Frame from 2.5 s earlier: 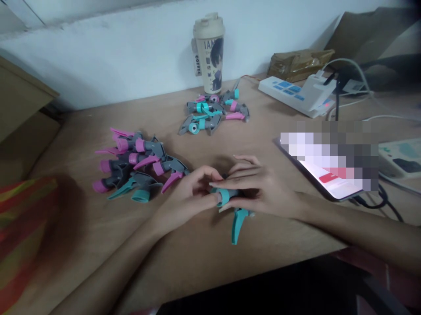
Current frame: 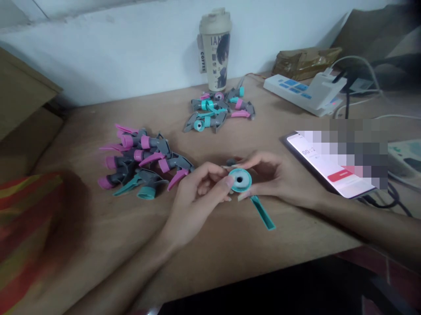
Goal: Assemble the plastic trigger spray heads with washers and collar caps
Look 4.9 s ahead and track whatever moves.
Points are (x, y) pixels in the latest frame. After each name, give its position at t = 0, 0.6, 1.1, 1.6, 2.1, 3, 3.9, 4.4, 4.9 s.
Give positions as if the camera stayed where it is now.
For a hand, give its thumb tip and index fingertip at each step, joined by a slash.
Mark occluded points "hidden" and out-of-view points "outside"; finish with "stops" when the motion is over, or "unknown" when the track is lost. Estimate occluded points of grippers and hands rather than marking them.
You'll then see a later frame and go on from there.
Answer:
white ring washer: (239, 179) hidden hidden hidden hidden hidden (229, 177) (230, 179) (231, 174)
left hand: (236, 177)/(234, 185) (241, 188)/(231, 187) (237, 191)/(229, 188) (230, 192)/(230, 185) (228, 183)/(224, 174) (212, 181)/(216, 185) (227, 177)/(220, 181) (226, 184)/(227, 180) (225, 183)/(225, 186)
right hand: (244, 201)/(238, 174) (239, 200)/(233, 183) (238, 199)/(232, 188) (238, 192)/(229, 188) (237, 182)/(228, 177) (234, 180)/(229, 173) (232, 194)/(227, 170) (233, 194)/(229, 172) (233, 187)/(229, 172)

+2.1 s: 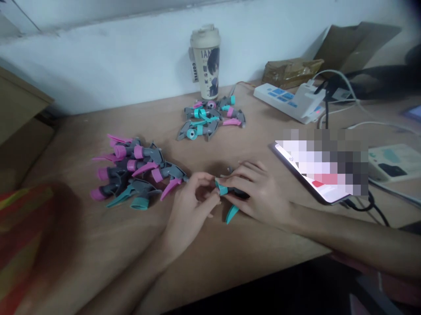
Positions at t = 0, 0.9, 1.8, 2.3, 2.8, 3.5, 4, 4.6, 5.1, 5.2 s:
teal and grey trigger spray head: (232, 193) (232, 191) (232, 192) (233, 192) (234, 191) (231, 181) (147, 179) (135, 184) stops
teal and grey trigger spray head: (187, 129) (187, 129) (187, 129) (187, 129) (187, 129) (187, 129) (187, 129) (188, 133) (189, 127) (192, 121)
white ring washer: hidden hidden (220, 187) (221, 189) (222, 183) (224, 177) hidden hidden hidden hidden
left hand: (220, 192)/(217, 183) (205, 191)/(208, 194) (218, 187)/(211, 191) (218, 193)/(219, 189) (217, 192)/(217, 195) (211, 193)/(217, 194) (238, 235)/(230, 239) (234, 225)/(229, 232) stops
right hand: (228, 191)/(220, 186) (226, 188)/(221, 182) (223, 204)/(219, 180) (224, 203)/(220, 182) (224, 196)/(220, 182) (224, 190)/(223, 172) (131, 188)/(132, 169) (185, 143)/(189, 129) (176, 129)/(181, 124) (176, 120)/(181, 118)

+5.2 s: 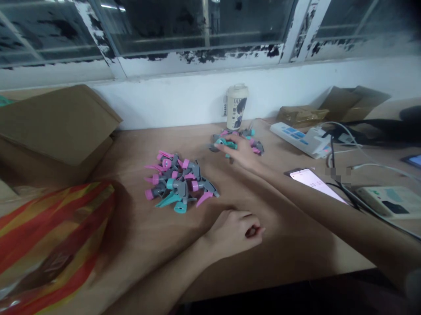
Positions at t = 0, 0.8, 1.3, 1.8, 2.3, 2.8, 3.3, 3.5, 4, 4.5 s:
teal and grey trigger spray head: (225, 145) (258, 190) (253, 191) (244, 198) (249, 202) stops
left hand: (259, 231)/(254, 237) (247, 202)/(246, 208) (243, 199)/(243, 198) (250, 206)/(246, 196) (249, 208)/(247, 200) (250, 207)/(250, 202) (253, 207)/(250, 201) (253, 211)/(249, 204) (254, 210)/(250, 204) (249, 210)/(249, 203)
right hand: (218, 145)/(219, 143) (250, 197)/(248, 177) (253, 202)/(250, 191) (246, 211)/(241, 197) (247, 214)/(242, 201) (247, 215)/(246, 204) stops

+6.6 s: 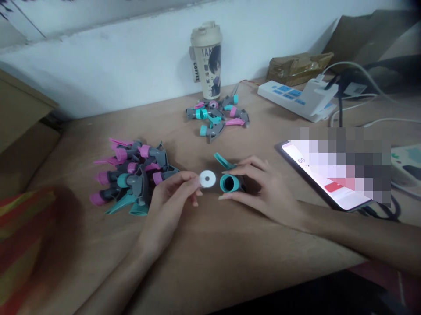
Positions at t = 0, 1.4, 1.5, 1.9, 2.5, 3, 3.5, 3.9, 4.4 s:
teal and grey trigger spray head: (233, 178) (231, 188) (231, 189) (231, 191) stops
white ring washer: (207, 179) (226, 195) (225, 198) (225, 200) (225, 197) stops
left hand: (200, 181)/(204, 191) (220, 198)/(220, 194) (221, 199)/(220, 195) (221, 201)/(221, 201) (219, 206)/(228, 209) (223, 209)/(230, 202) (224, 210)/(230, 198) (225, 207)/(222, 199) (228, 214)/(228, 206)
right hand: (225, 199)/(228, 181) (226, 209)/(220, 188) stops

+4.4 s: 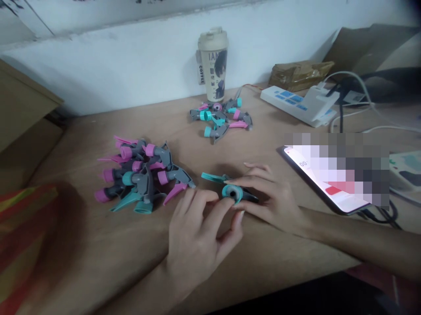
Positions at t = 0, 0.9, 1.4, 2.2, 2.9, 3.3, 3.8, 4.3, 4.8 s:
teal and grey trigger spray head: (234, 189) (229, 182) (149, 169) (192, 165) stops
teal and grey trigger spray head: (218, 130) (218, 130) (218, 130) (215, 134) (249, 168) (232, 186) (236, 195) (237, 195) (237, 201)
left hand: (234, 212)/(234, 205) (232, 217)/(232, 201) (265, 284)/(247, 276) (235, 216)/(233, 219) (212, 186)/(211, 179) (227, 202)/(230, 191) (232, 207)/(231, 198) (236, 209)/(232, 199) (234, 216)/(233, 206)
right hand: (232, 208)/(228, 188) (227, 197)/(223, 180) (136, 184)/(143, 158) (205, 143)/(210, 134) (246, 185)/(246, 169) (235, 204)/(229, 191) (233, 210)/(233, 201) (232, 213)/(234, 202) (232, 225)/(233, 209)

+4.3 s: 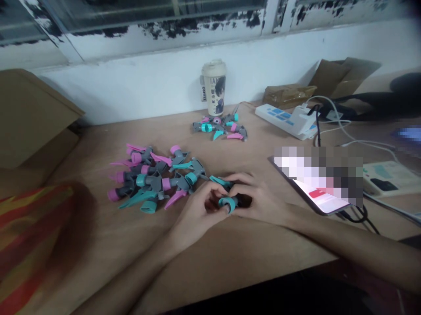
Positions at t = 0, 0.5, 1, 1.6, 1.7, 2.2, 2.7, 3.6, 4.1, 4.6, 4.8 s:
left hand: (230, 207)/(227, 199) (229, 214)/(228, 204) (230, 209)/(227, 203) (226, 204)/(225, 199) (225, 202)/(223, 198) (220, 203)/(219, 206) (217, 205)/(219, 211) (223, 197)/(218, 205) (225, 204)/(226, 199) (221, 206)/(225, 205) (224, 206)/(224, 209)
right hand: (227, 212)/(229, 202) (227, 222)/(228, 209) (226, 218)/(229, 207) (226, 209)/(228, 200) (226, 208)/(228, 198) (228, 205)/(232, 198) (227, 205)/(227, 195) (229, 212)/(224, 192) (231, 212)/(226, 195) (229, 212)/(229, 198) (229, 209)/(229, 198)

